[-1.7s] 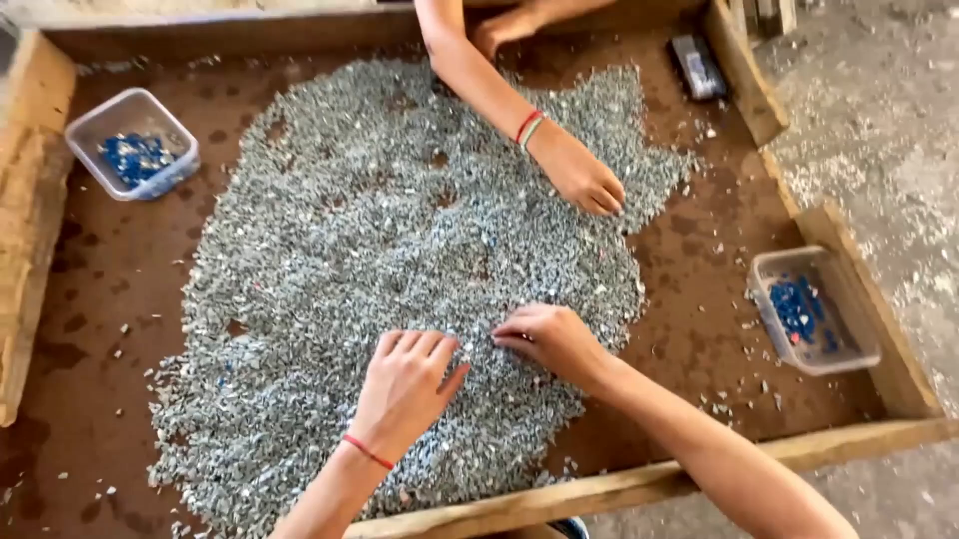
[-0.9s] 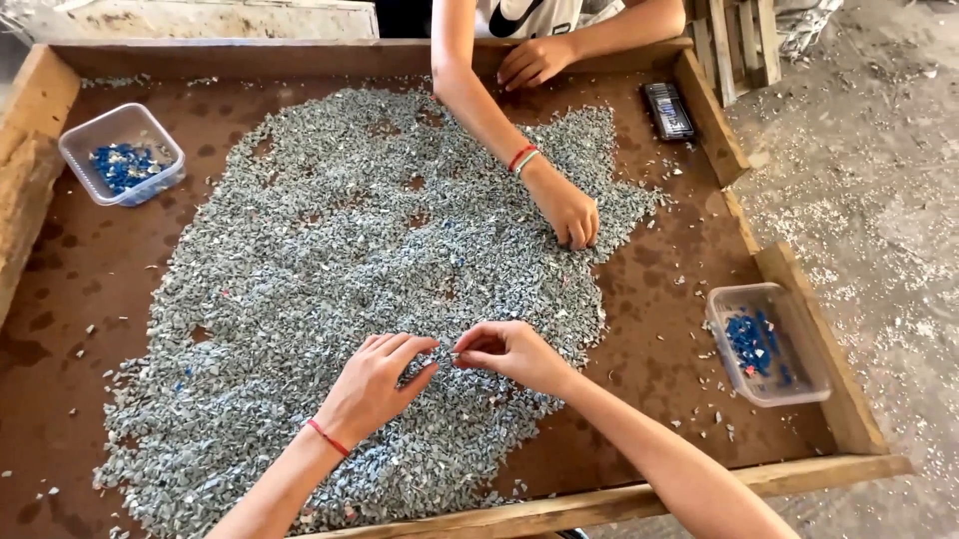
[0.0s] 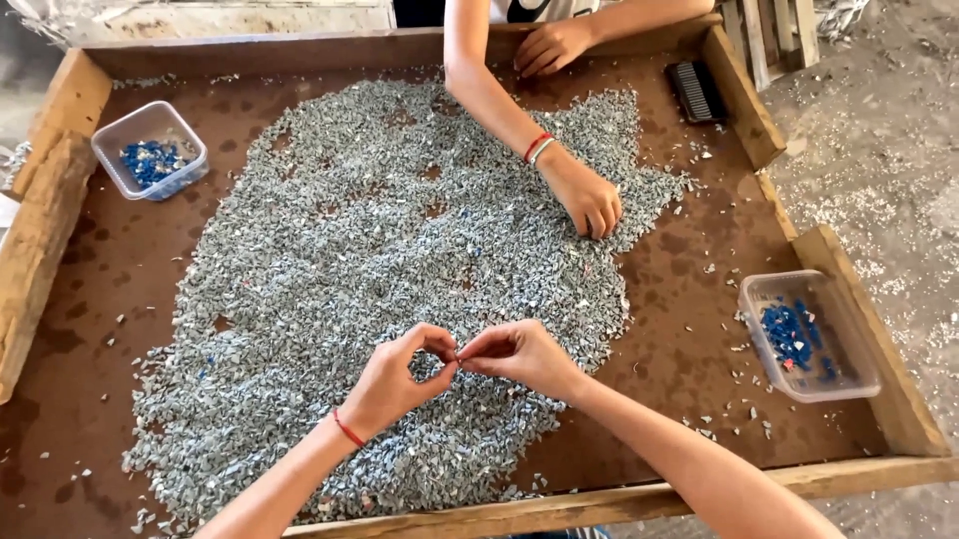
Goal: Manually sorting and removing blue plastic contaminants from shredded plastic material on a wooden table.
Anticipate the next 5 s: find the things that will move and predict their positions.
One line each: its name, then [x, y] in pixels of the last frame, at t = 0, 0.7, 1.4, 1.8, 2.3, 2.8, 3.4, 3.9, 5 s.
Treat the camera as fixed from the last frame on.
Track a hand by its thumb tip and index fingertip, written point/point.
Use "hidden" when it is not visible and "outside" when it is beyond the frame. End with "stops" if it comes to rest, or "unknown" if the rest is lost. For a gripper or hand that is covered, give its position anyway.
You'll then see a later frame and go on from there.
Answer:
left hand: [458, 370]/[458, 350] [453, 380]/[459, 373] [466, 377]/[462, 369] [530, 387]/[525, 380] [509, 374]/[497, 373] [508, 380]/[497, 375] [514, 387]/[502, 382] [515, 392]/[507, 387] [504, 388]/[509, 342]
right hand: [463, 370]/[457, 357] [682, 313]/[671, 306] [692, 339]/[676, 321] [564, 401]/[570, 384] [565, 397]/[566, 381] [565, 393]/[567, 385] [569, 384]/[580, 372] [781, 260]/[789, 267] [652, 297]/[648, 290]

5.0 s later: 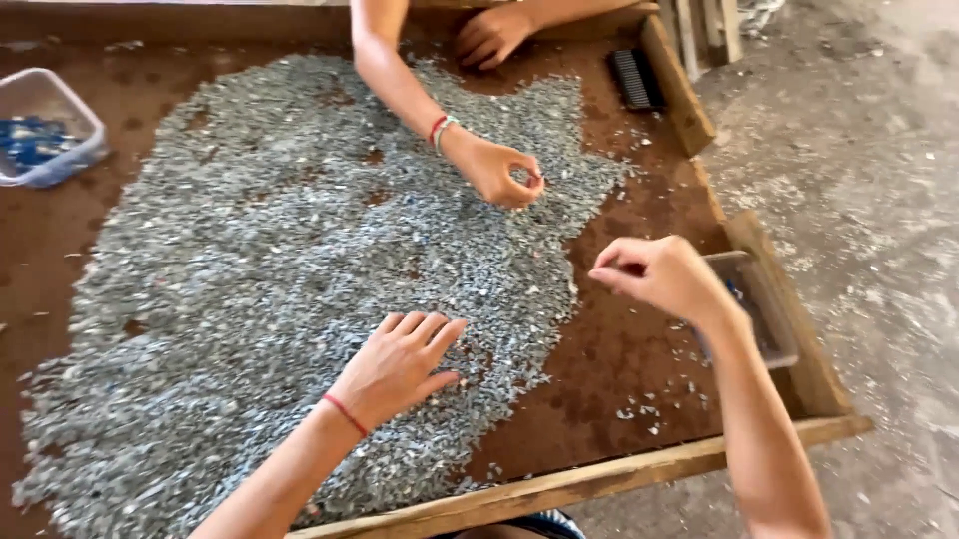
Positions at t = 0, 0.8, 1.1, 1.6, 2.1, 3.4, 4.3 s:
left hand: [455, 377]/[459, 330] [453, 359]/[442, 335] [452, 360]/[442, 336] [451, 363]/[443, 338] [460, 362]/[447, 339] [461, 367]/[452, 348] [447, 342]/[442, 342]
right hand: [598, 279]/[594, 271] [505, 287]/[505, 283] [489, 289]/[498, 287] [492, 296]/[496, 291] [505, 292]/[507, 291] [692, 278]/[686, 268] [549, 351]/[543, 332]

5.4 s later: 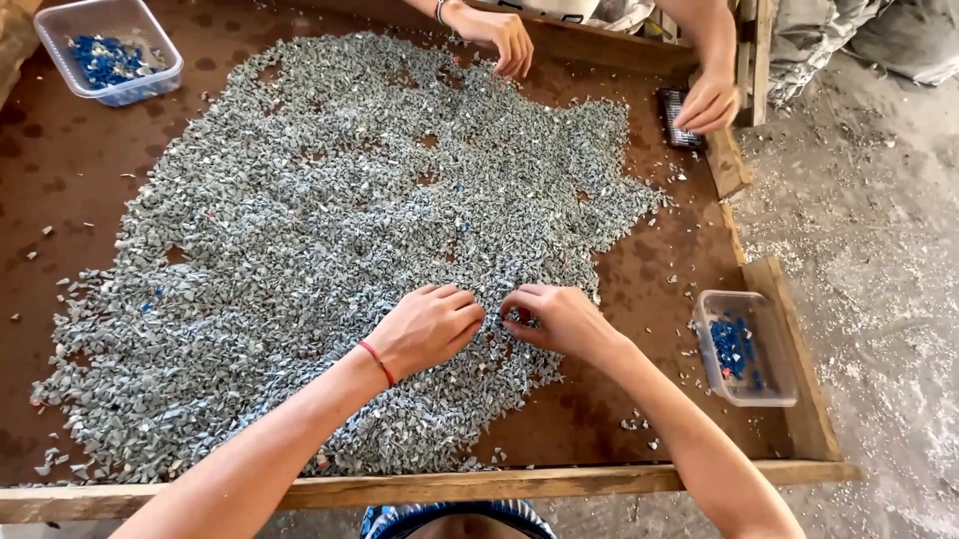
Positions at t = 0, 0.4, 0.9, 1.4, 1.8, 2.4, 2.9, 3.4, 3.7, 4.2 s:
small plastic flake: hidden hidden [510, 317] [519, 300] [518, 309] [499, 312] [499, 310] [532, 288] hidden hidden
left hand: [481, 325]/[473, 321] [481, 330]/[472, 324] [482, 335]/[475, 327] [481, 330]/[473, 325] [486, 330]/[483, 322] [496, 325]/[497, 321] [494, 320]/[487, 322] stops
right hand: [508, 325]/[507, 314] [505, 325]/[499, 317] [506, 326]/[505, 319] [520, 309]/[518, 307] [520, 315]/[516, 317] [503, 316]/[500, 317] [504, 316]/[497, 308] [540, 302]/[531, 292] [689, 281]/[689, 271] [732, 327]/[734, 322]

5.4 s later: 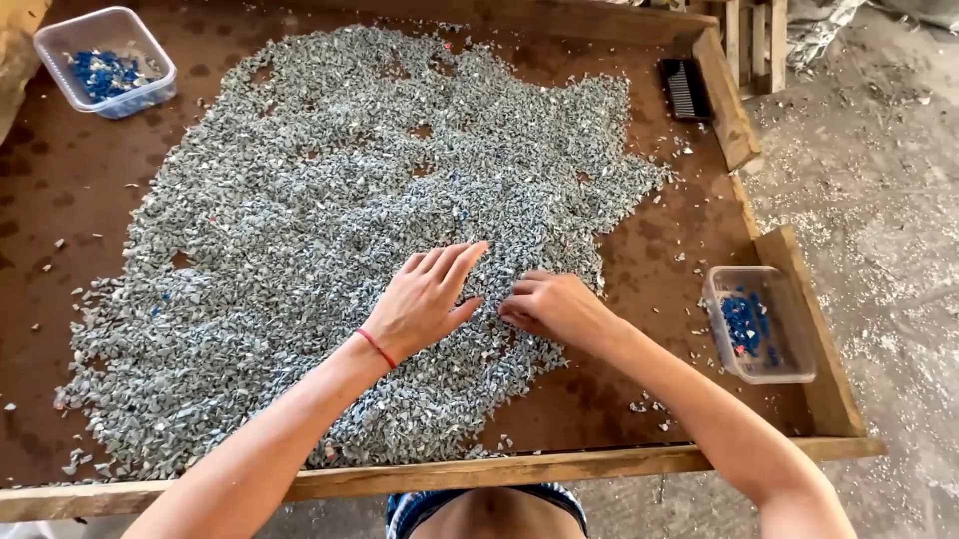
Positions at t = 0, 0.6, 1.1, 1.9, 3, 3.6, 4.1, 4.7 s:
small plastic flake: hidden hidden hidden hidden [559, 283] [567, 275] [508, 327] hidden
left hand: [478, 300]/[483, 246] [485, 302]/[490, 263] [487, 310]/[496, 277] [478, 311]/[484, 285] [481, 315]/[484, 292] [480, 315]/[485, 292] [516, 339]/[506, 319] [512, 329]/[501, 328]
right hand: [504, 317]/[512, 317] [707, 257]/[707, 261] [740, 290]/[745, 293] [557, 290]/[562, 286] [562, 285]/[558, 282] [572, 279]/[577, 292] [514, 334]/[510, 332] [535, 326]/[528, 321]

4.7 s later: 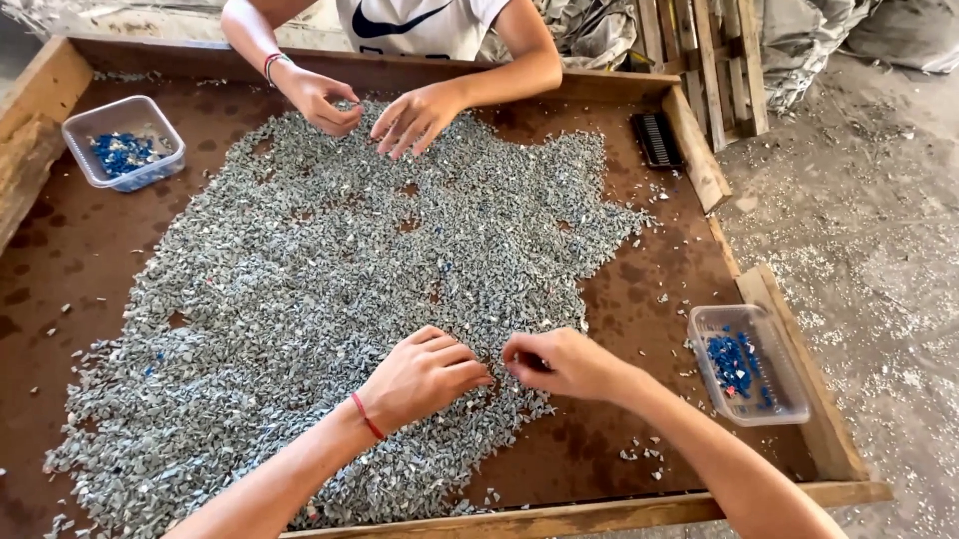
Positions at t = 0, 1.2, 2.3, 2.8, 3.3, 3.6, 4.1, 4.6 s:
small blue plastic flake: hidden hidden hidden [449, 253] [501, 296] hidden hidden hidden
left hand: [488, 376]/[478, 376] [454, 393]/[502, 378] [478, 378]/[475, 361] [477, 373]/[470, 366] [481, 380]/[470, 371] [476, 379]/[479, 359] [473, 373]/[477, 353] [460, 349]/[460, 334]
right hand: [514, 373]/[508, 367] [721, 341]/[718, 341] [451, 267]/[451, 259] [449, 260]/[449, 255] [504, 301]/[500, 291] [609, 311]/[611, 301] [735, 329]/[727, 315] [630, 313]/[630, 297]

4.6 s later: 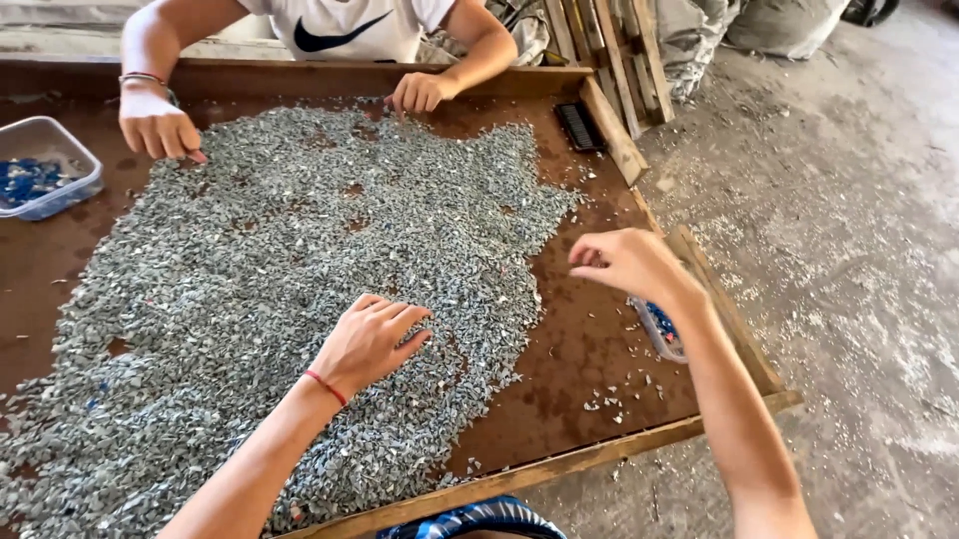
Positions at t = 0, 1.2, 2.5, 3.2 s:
left hand: [427, 333]/[425, 318] [429, 338]/[424, 324] [424, 312]/[424, 311] [436, 321]/[427, 324]
right hand: [578, 278]/[576, 264] [485, 277]/[486, 271] [441, 321]/[427, 315] [443, 325]/[441, 326]

